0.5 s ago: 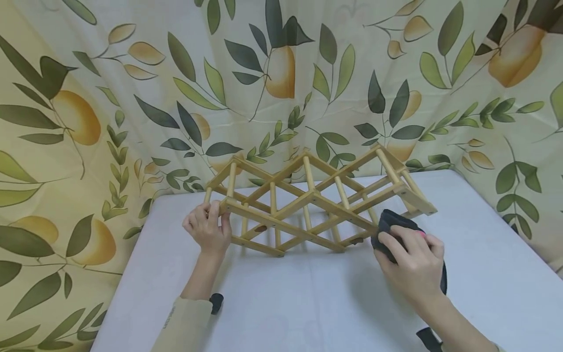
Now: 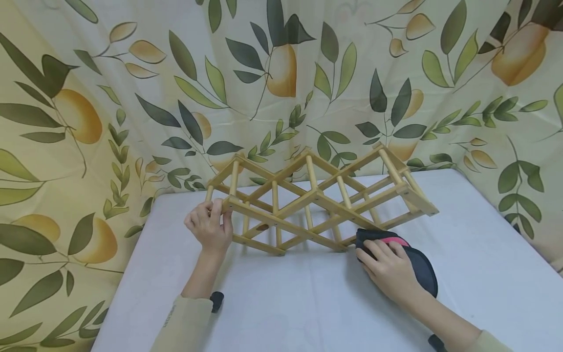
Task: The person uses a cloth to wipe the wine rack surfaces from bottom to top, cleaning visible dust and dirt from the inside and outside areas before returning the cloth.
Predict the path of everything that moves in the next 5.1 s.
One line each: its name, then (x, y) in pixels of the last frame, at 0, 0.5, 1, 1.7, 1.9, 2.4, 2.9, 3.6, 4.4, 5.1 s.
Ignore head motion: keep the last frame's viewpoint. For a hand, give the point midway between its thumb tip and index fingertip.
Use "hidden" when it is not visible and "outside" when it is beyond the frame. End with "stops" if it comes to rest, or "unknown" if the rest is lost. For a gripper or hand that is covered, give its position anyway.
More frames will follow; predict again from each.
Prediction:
black cloth with pink patch: (400, 254) (397, 248) (392, 247) (399, 244) (393, 245) (400, 245) (396, 244) (392, 248) (340, 245) (293, 239)
left hand: (235, 204) (236, 204) (237, 204) (235, 204) (235, 204) (236, 204) (235, 203) (235, 203) (236, 205) (223, 212)
right hand: (369, 254) (363, 248) (355, 250) (364, 241) (356, 246) (363, 243) (360, 245) (358, 248) (320, 249) (271, 242)

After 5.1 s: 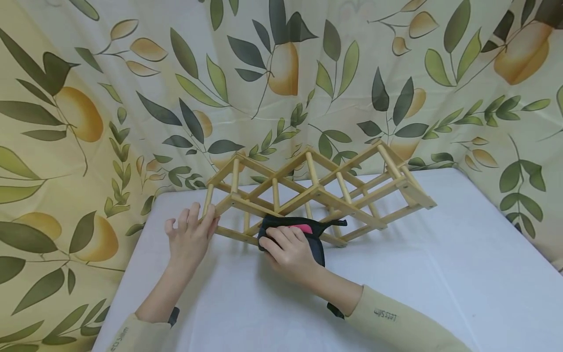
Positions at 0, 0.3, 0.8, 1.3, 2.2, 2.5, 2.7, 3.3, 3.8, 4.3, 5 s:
right hand: (273, 241) (267, 237) (262, 234) (262, 235) (265, 240) (266, 235) (264, 235) (259, 244) (266, 243) (264, 245) (266, 237)

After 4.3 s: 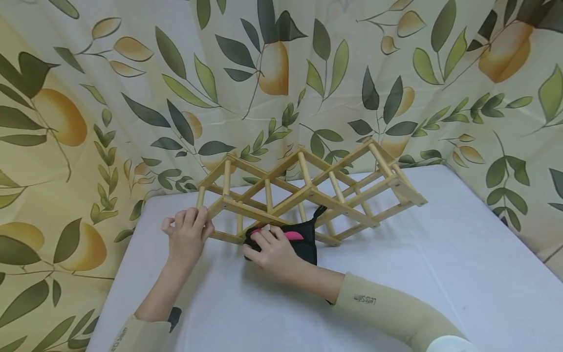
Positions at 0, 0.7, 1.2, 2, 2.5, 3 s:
black cloth with pink patch: (285, 242) (287, 238) (284, 241) (322, 257) (372, 259) (412, 266)
right hand: (258, 247) (259, 239) (256, 247) (291, 265) (341, 259) (382, 254)

